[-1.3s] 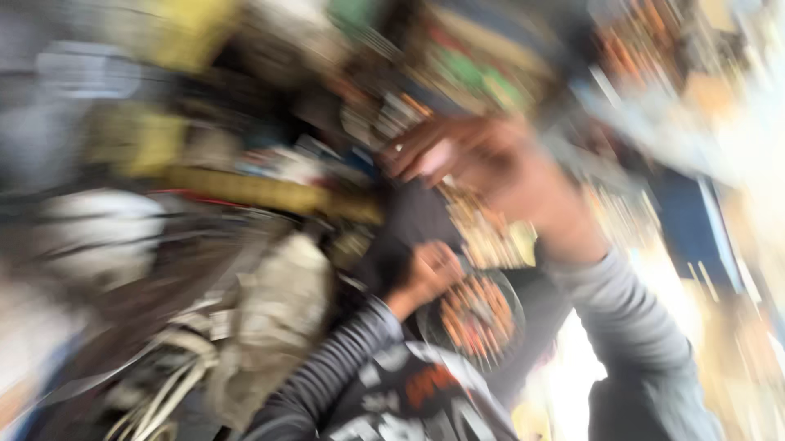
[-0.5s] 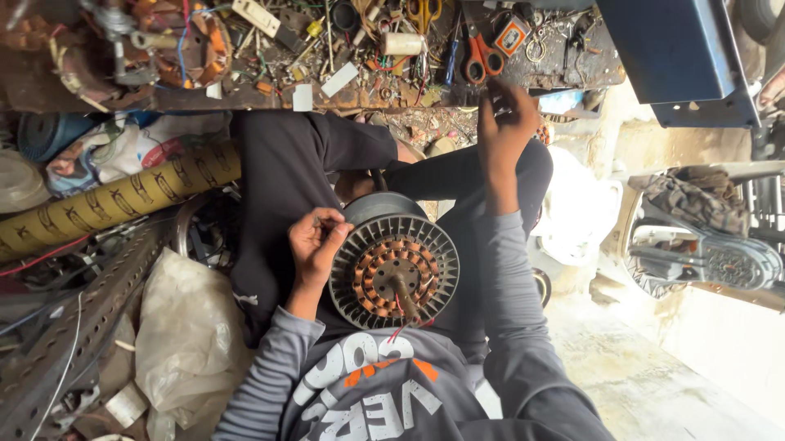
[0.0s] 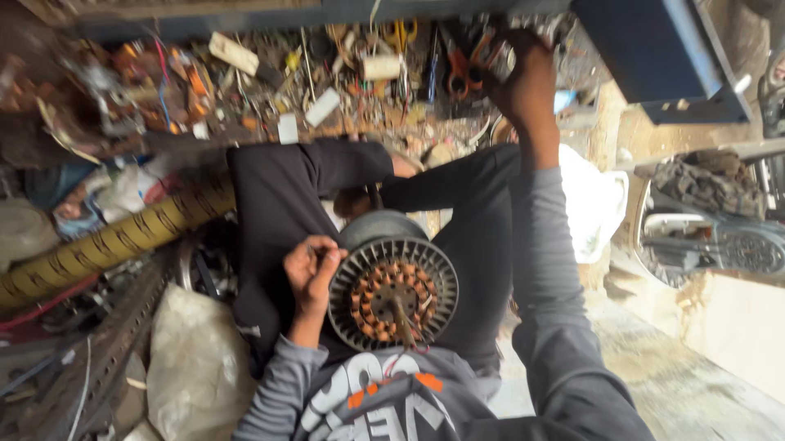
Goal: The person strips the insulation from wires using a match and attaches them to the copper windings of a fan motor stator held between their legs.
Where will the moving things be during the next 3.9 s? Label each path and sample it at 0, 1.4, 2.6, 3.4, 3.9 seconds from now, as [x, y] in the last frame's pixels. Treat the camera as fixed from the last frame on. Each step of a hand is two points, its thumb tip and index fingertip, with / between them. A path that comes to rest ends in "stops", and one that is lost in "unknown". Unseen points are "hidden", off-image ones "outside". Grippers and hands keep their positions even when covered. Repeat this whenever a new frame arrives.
orange and white matchbox: [483, 66] [483, 66] [483, 66] [509, 166] hidden
small bunch of white matchsticks: hidden hidden [354, 226] [329, 217] [318, 218]
left hand: [334, 251]/[334, 245] [335, 256]/[336, 251] [333, 209]/[349, 207] [334, 187]/[337, 192] [330, 185]/[335, 190]

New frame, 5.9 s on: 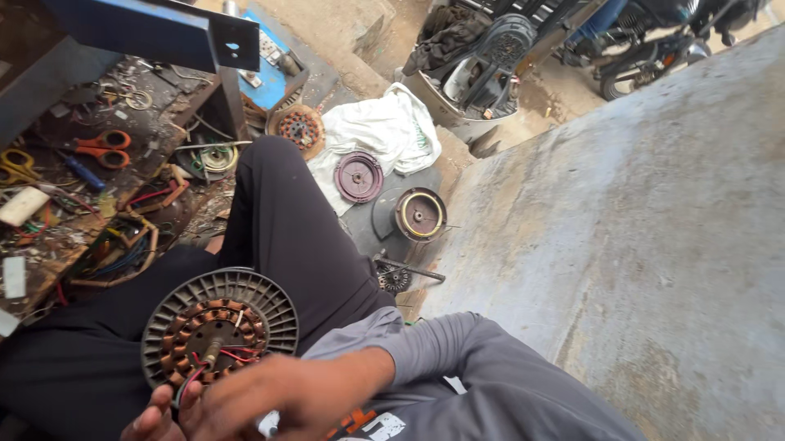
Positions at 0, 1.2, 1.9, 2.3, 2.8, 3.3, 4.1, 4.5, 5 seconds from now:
orange and white matchbox: [267, 424] outside outside outside [227, 426] [196, 421] [168, 420] [146, 397] [148, 390]
matchstick: hidden hidden hidden hidden hidden [258, 380] [247, 316] [246, 306] [239, 312]
fan motor stator with copper windings: [220, 341] [220, 341] [220, 341] [220, 341] [220, 341] [220, 341] [220, 341] [220, 341] [200, 319]
left hand: outside/[172, 417] outside outside [202, 428]/[166, 420] [250, 390]/[249, 374] [252, 403]/[224, 380] [227, 407]/[188, 405] [191, 388]/[157, 389] [190, 383]/[148, 385]
right hand: outside outside/[175, 430] [207, 413]/[196, 402] [229, 405]/[229, 398] [280, 369]/[267, 371] [270, 377]/[262, 373] [256, 311]/[251, 307] [257, 303]/[255, 299] [252, 308]/[262, 297]

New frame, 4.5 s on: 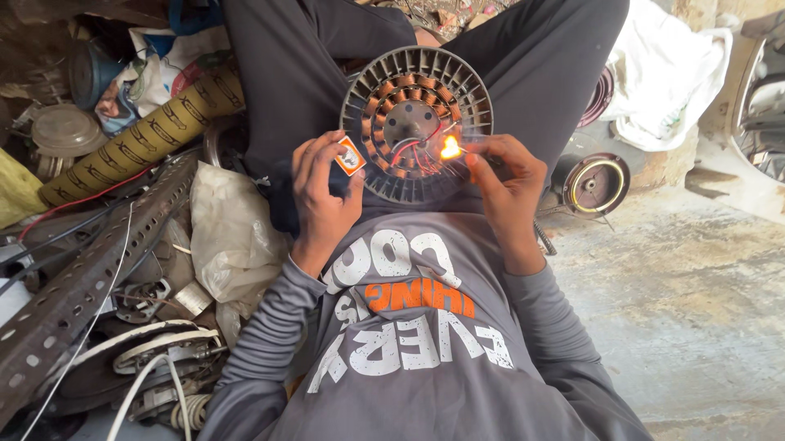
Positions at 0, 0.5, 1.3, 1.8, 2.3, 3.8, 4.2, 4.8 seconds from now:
matchstick: [459, 149] [447, 147] [453, 149] [453, 147] [450, 153] [438, 115] [435, 113] [443, 112]
right hand: [470, 157]/[471, 151] [459, 155]/[476, 155] [463, 158]/[481, 159] [464, 156]/[483, 159] [465, 163]/[484, 163] [454, 126]/[478, 137] [448, 123]/[473, 134] [455, 121]/[481, 134]

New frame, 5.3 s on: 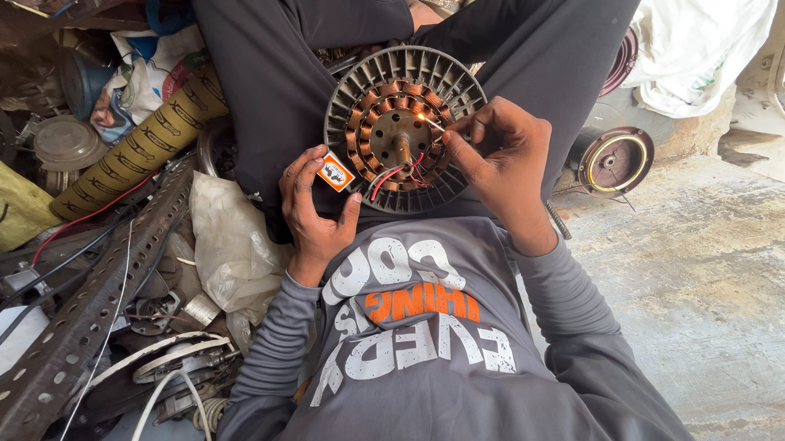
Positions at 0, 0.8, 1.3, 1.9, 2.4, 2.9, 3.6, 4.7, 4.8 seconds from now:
matchstick: [434, 125] [443, 128] [437, 126] [412, 126] [444, 132] [438, 155] [470, 161] [454, 168] [453, 170]
right hand: [450, 131]/[477, 143] [459, 134]/[488, 144] [451, 131]/[479, 141] [427, 129]/[463, 143] [462, 140]/[498, 153] [454, 163]/[483, 175] [484, 169]/[510, 179] [465, 176]/[497, 193] [465, 174]/[497, 189]

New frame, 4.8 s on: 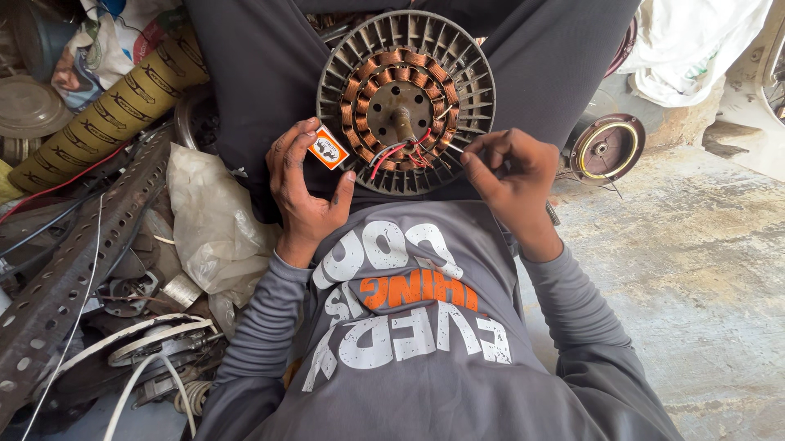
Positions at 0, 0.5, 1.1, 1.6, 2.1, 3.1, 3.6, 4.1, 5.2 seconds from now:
matchstick: [455, 148] [466, 147] [459, 146] [456, 143] [456, 145] [457, 141] [455, 144] [455, 146] [498, 154]
right hand: [467, 154]/[500, 170] [479, 153]/[510, 160] [474, 150]/[506, 160] [469, 148]/[501, 157] [469, 150]/[502, 160] [465, 150]/[499, 166] [464, 153]/[497, 169] [464, 152]/[498, 171] [503, 153]/[537, 186]

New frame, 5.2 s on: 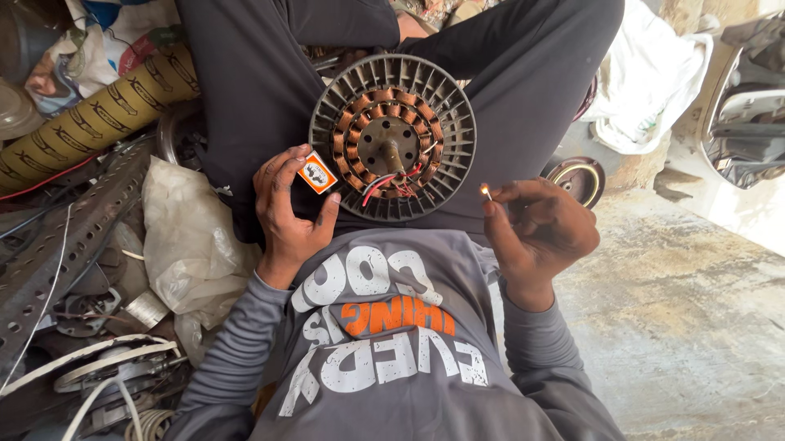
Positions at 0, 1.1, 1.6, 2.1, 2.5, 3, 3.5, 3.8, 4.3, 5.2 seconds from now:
matchstick: [487, 195] [470, 45] outside outside outside outside outside outside outside outside
left hand: [333, 192]/[303, 158] [320, 193]/[286, 151] outside outside outside outside outside outside outside outside
right hand: [492, 194]/[521, 227] [475, 55]/[508, 77] outside outside outside outside outside outside outside outside

